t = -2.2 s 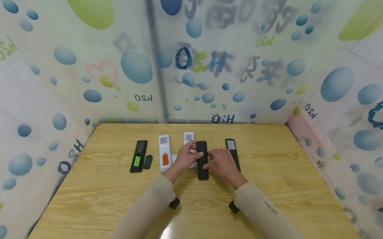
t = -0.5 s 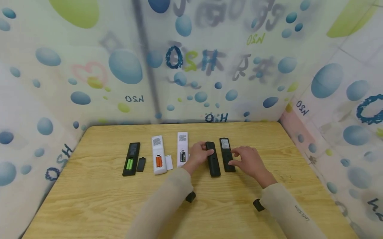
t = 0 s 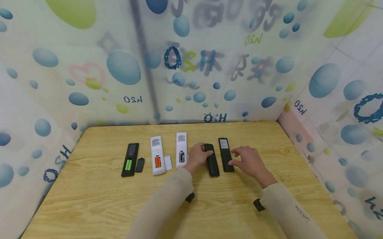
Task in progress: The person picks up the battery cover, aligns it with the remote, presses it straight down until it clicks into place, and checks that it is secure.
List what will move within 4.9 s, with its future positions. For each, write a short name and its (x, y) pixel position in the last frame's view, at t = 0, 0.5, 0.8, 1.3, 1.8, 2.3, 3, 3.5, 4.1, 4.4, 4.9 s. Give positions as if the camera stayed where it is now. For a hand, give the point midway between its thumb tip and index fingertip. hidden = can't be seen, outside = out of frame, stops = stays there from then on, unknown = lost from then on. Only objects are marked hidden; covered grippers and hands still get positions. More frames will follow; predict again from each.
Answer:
left hand: (205, 147) (205, 147) (204, 147) (196, 144) (178, 141) (173, 143) (176, 142) (176, 142) (177, 144) (178, 142) (182, 138)
right hand: (228, 158) (226, 158) (224, 159) (215, 160) (203, 161) (192, 161) (187, 160) (187, 161) (189, 161) (191, 159) (196, 154)

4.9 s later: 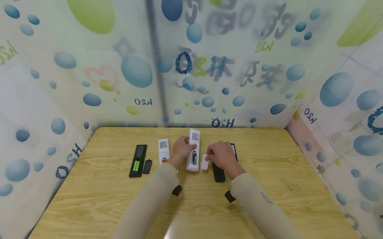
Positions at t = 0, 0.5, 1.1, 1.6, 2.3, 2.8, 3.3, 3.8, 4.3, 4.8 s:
white remote with black batteries: (193, 151) (198, 151) (201, 155) stops
white battery cover: (205, 162) (210, 163) (211, 167) (207, 168) (201, 167) stops
left hand: (189, 142) (194, 142) (196, 147) stops

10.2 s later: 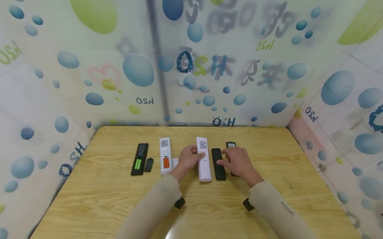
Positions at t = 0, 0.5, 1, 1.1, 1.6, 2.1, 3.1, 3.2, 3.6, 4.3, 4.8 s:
left hand: (198, 151) (198, 152) (197, 153) (197, 153) (196, 153) (195, 152) (160, 142) stops
right hand: (216, 158) (219, 159) (219, 159) (219, 159) (219, 160) (216, 160) (179, 163) (177, 164) (173, 164) (172, 165) (176, 163)

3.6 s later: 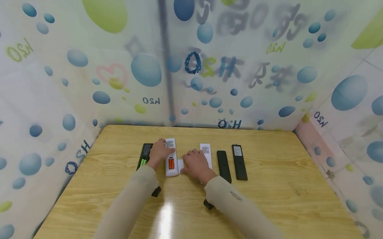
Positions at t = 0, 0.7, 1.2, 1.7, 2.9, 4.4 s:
white remote with orange batteries: (171, 157) (172, 158) (173, 156) (176, 152) (193, 156) (193, 156)
white battery cover: (180, 165) (181, 165) (183, 167) (188, 163) (199, 165) (193, 167)
left hand: (166, 144) (166, 146) (166, 143) (170, 138) (187, 142) (187, 141)
right hand: (178, 165) (177, 166) (181, 164) (187, 158) (197, 160) (190, 162)

